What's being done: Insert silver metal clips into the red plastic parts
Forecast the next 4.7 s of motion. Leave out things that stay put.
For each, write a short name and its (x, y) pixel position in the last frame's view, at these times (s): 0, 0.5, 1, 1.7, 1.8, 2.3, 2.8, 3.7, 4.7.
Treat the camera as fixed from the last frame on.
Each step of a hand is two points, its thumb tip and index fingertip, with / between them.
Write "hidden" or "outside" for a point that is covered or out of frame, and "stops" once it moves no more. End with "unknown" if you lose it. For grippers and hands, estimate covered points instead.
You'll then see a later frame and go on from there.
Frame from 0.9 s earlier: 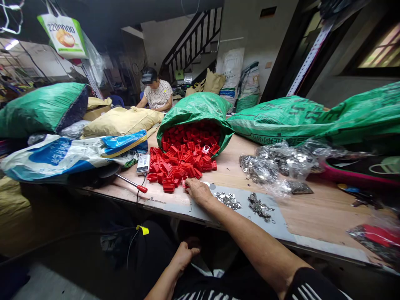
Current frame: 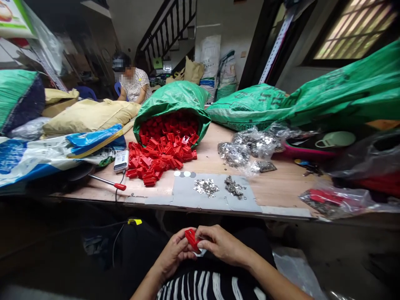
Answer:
red plastic part: (192, 239) (193, 240) (195, 241) (195, 239) (195, 238) (196, 218) (197, 217) (204, 230) (192, 215)
small yellow-handled pick tool: hidden hidden hidden (250, 192) (251, 191) (253, 189) (213, 209) (218, 221) (224, 198)
silver metal clip: hidden hidden hidden (245, 191) (246, 190) (248, 189) (205, 210) hidden hidden
left hand: (190, 237)/(196, 231) (193, 240)/(189, 235) (196, 240)/(190, 234) (194, 238)/(190, 233) (195, 238)/(191, 231) (202, 223)/(196, 212) (202, 219)/(199, 208) (202, 232)/(208, 223) (197, 218)/(191, 208)
right hand: (200, 244)/(197, 249) (215, 224)/(211, 221) (244, 195)/(240, 193) (249, 193)/(247, 192) (251, 193)/(247, 192) (250, 191)/(249, 191) (207, 211)/(208, 212) (207, 221)/(211, 220) (219, 200)/(218, 202)

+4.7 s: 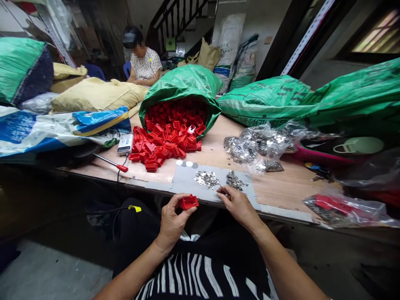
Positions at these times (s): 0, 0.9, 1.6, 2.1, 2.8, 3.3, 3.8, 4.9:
red plastic part: (189, 203) (189, 199) (193, 215) (195, 220) (186, 206) (184, 202) (185, 202) (191, 201)
small yellow-handled pick tool: (224, 191) (203, 195) (208, 208) (211, 217) (215, 197) (218, 187) (223, 188) (208, 197)
left hand: (195, 207)/(189, 197) (194, 205)/(193, 194) (200, 222)/(198, 209) (199, 229)/(196, 215) (190, 208)/(186, 196) (188, 205)/(183, 190) (187, 205)/(183, 189) (198, 206)/(193, 196)
right hand: (219, 193)/(217, 194) (197, 197)/(201, 200) (201, 212)/(203, 209) (205, 221)/(207, 216) (215, 188)/(214, 189) (214, 188)/(214, 189) (218, 187)/(217, 187) (200, 198)/(199, 196)

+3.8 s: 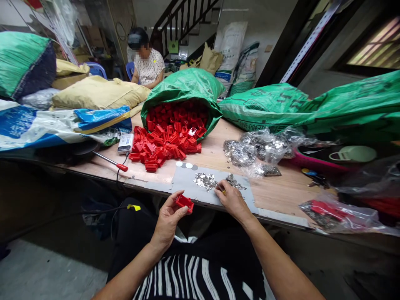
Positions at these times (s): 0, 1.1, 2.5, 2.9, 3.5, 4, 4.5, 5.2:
red plastic part: (184, 203) (191, 203) (190, 196) (188, 192) (188, 193) (186, 194) (190, 202) (191, 206)
small yellow-handled pick tool: (222, 191) (207, 199) (206, 193) (197, 197) (196, 197) (198, 197) (199, 200) hidden
left hand: (187, 206)/(183, 191) (198, 208)/(192, 197) (195, 202)/(194, 191) (193, 197)/(196, 185) (192, 197)/(196, 187) (191, 199)/(192, 189) (186, 195)/(186, 199) (186, 198)/(192, 199)
right hand: (217, 189)/(216, 189) (199, 200)/(198, 198) (206, 196)/(201, 194) (201, 199)/(197, 197) (200, 198)/(196, 198) (201, 197)/(196, 196) (198, 207)/(191, 194) (200, 202)/(192, 201)

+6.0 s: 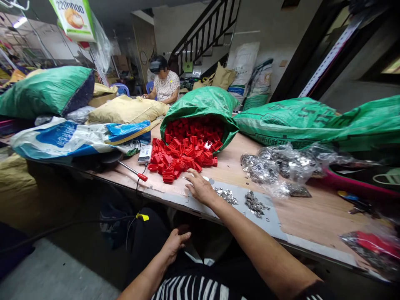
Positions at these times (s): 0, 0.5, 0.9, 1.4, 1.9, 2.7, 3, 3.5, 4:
red plastic part: hidden hidden (192, 223) (200, 242) (206, 243) (205, 242) (204, 242) (207, 240) (211, 229)
small yellow-handled pick tool: hidden hidden hidden (248, 227) hidden hidden hidden hidden (277, 218)
left hand: (191, 233)/(189, 227) (192, 232)/(190, 226) (185, 215)/(202, 231) (199, 234)/(206, 227) (204, 240)/(203, 231) (203, 239)/(201, 232) (203, 239)/(200, 231) (209, 240)/(206, 230) (217, 237)/(210, 222)
right hand: (188, 185)/(183, 178) (185, 182)/(182, 178) (204, 240)/(195, 235) (239, 226)/(235, 221) (262, 220)/(260, 219) (262, 221)/(255, 218) (261, 218)/(257, 217) (267, 221)/(263, 218) (267, 216)/(266, 216)

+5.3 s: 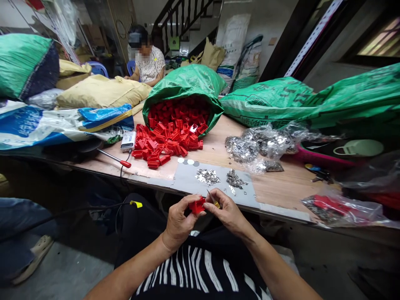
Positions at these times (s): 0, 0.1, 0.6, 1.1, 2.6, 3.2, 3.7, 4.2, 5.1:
red plastic part: (198, 206) (199, 208) (199, 214) (195, 206) (190, 195) (195, 196) (186, 184) stops
small yellow-handled pick tool: (214, 201) (213, 202) (213, 209) (210, 202) (204, 199) (212, 198) (205, 190) (196, 191) (195, 190)
left hand: (203, 212)/(202, 197) (203, 213)/(204, 200) (205, 220)/(204, 206) (199, 212)/(195, 201) (192, 197)/(189, 182) (197, 199)/(196, 185) (191, 190)/(191, 179) (192, 192)/(195, 180) (192, 192)/(195, 180)
right hand: (204, 202)/(209, 203) (203, 203)/(208, 205) (206, 212)/(210, 210) (207, 206)/(208, 206) (200, 200)/(198, 203) (202, 204)/(207, 201) (203, 192)/(198, 188) (200, 192)/(195, 192) (200, 191)/(196, 192)

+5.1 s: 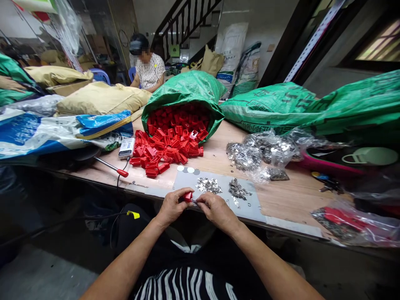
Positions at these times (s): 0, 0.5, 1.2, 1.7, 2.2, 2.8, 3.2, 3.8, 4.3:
red plastic part: (188, 197) (187, 198) (189, 208) (191, 213) (182, 219) hidden hidden hidden hidden
small yellow-handled pick tool: (195, 202) (196, 200) (200, 208) hidden hidden (250, 207) (245, 205) (249, 202) (257, 206)
left hand: (192, 203)/(195, 191) (192, 203)/(192, 193) (184, 200)/(189, 201) (185, 203)/(189, 204) (185, 218)/(182, 215) (177, 226)/(173, 216) (178, 225)/(175, 216) (181, 211)/(181, 206) (164, 170)/(164, 161)
right hand: (200, 203)/(196, 204) (199, 203)/(194, 202) (198, 212)/(190, 200) (200, 209)/(190, 208) (212, 204)/(205, 199) (243, 206)/(242, 207) (240, 205)/(240, 205) (240, 199)/(241, 198) (245, 199)/(246, 198)

